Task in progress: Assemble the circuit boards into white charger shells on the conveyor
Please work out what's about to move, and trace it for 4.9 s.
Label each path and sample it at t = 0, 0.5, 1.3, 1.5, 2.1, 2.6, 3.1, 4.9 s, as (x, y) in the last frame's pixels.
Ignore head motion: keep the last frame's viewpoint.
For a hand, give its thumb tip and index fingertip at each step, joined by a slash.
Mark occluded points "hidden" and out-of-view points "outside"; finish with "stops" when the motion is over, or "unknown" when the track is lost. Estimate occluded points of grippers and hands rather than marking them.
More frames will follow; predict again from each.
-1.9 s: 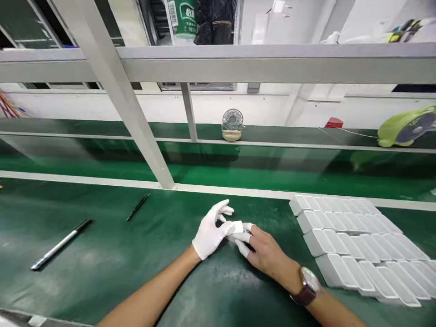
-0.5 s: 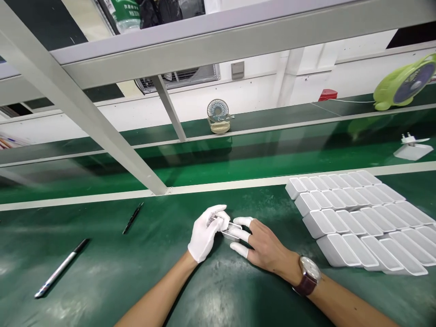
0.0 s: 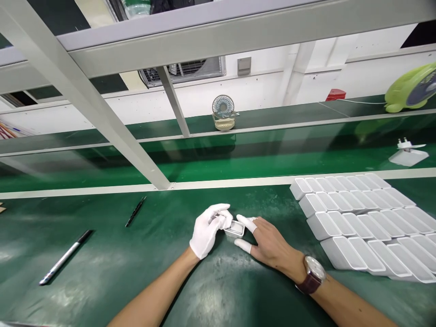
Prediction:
white charger shell with plug assembly: (232, 228) (226, 228) (235, 222) (227, 226) (220, 222) (271, 228) (240, 168) (216, 156)
white charger shell with plug assembly: (408, 155) (408, 155) (408, 155) (408, 155) (408, 155) (408, 155) (408, 155) (238, 156)
left hand: (225, 215)/(229, 208) (223, 220)/(229, 212) (241, 233)/(235, 204) (240, 230)/(238, 207) (238, 231)/(233, 205) (239, 225)/(236, 214) (213, 173)/(209, 174) (271, 159)/(261, 156)
right hand: (240, 242)/(238, 216) (246, 239)/(238, 220) (252, 218)/(244, 215) (250, 218)/(240, 220) (247, 224)/(241, 215) (244, 244)/(235, 233) (228, 274)/(226, 261) unknown

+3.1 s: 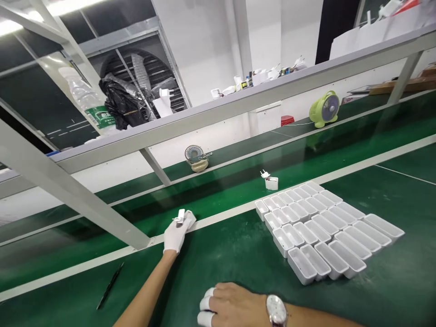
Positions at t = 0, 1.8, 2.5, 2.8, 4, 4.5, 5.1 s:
white charger shell with plug assembly: (185, 219) (163, 216) stops
white charger shell with plug assembly: (271, 182) (222, 192) (206, 201) stops
open white charger shell: (302, 265) (302, 265) (299, 272) (251, 251) (226, 247) (229, 251) (229, 256)
left hand: (190, 219)/(187, 221) (238, 192)/(231, 191) (311, 296)/(299, 295) (255, 257)/(245, 266) (225, 261)/(220, 237) (225, 259)/(225, 247) (230, 269)/(227, 237)

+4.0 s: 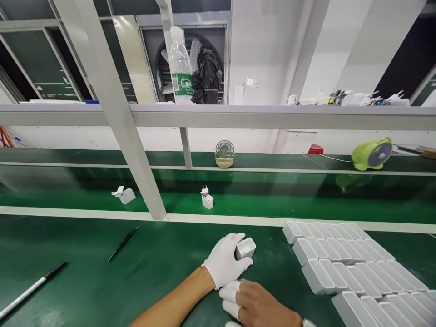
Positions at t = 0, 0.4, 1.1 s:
open white charger shell: (245, 249) (248, 260) (246, 267)
left hand: (247, 262)/(245, 237) (248, 261)/(251, 249) (251, 273)/(253, 240)

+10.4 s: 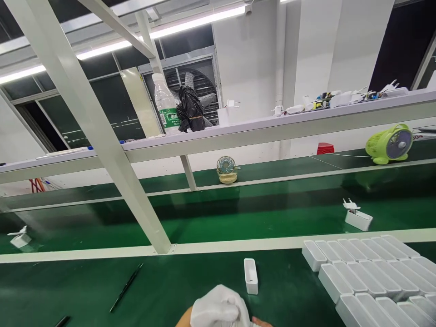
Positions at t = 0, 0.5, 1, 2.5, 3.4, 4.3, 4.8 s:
left hand: (239, 310)/(248, 326) (243, 308)/(247, 325) (245, 307)/outside (253, 289)/(242, 253) (236, 283)/(235, 299) outside outside

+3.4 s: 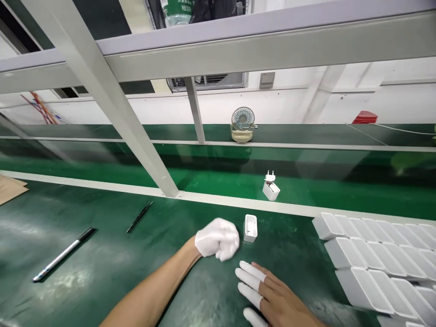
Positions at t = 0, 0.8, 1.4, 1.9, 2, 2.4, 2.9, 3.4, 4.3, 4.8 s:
left hand: (240, 237)/(236, 248) (234, 284)/(244, 298) (224, 308)/(232, 290) (221, 308)/(226, 285) (222, 305)/(229, 286) (235, 288)/(242, 298) (237, 284)/(242, 295) (250, 275)/(242, 291) (245, 267)/(242, 282) (240, 267)/(240, 282)

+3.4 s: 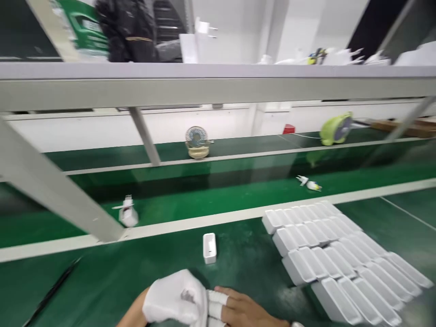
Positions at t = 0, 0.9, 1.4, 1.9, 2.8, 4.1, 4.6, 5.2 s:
open white charger shell: (210, 248) (210, 248) (210, 248) (210, 248) (210, 248) (215, 289) (216, 293) (219, 293)
green circuit board with white plug: (311, 184) (311, 184) (311, 184) (253, 196) outside outside outside outside
left hand: (206, 313)/outside (203, 305)/(205, 325) (199, 307)/(202, 326) (199, 298)/(202, 320) (202, 282)/(196, 296) (227, 302)/(220, 270) (226, 301)/(223, 295) (225, 301)/(226, 291)
right hand: outside (230, 300)/(226, 282) (284, 192)/(284, 186) (260, 201)/(258, 194) (266, 308)/(247, 279) (244, 311)/(236, 285) (243, 313)/(232, 280) (243, 314)/(231, 279)

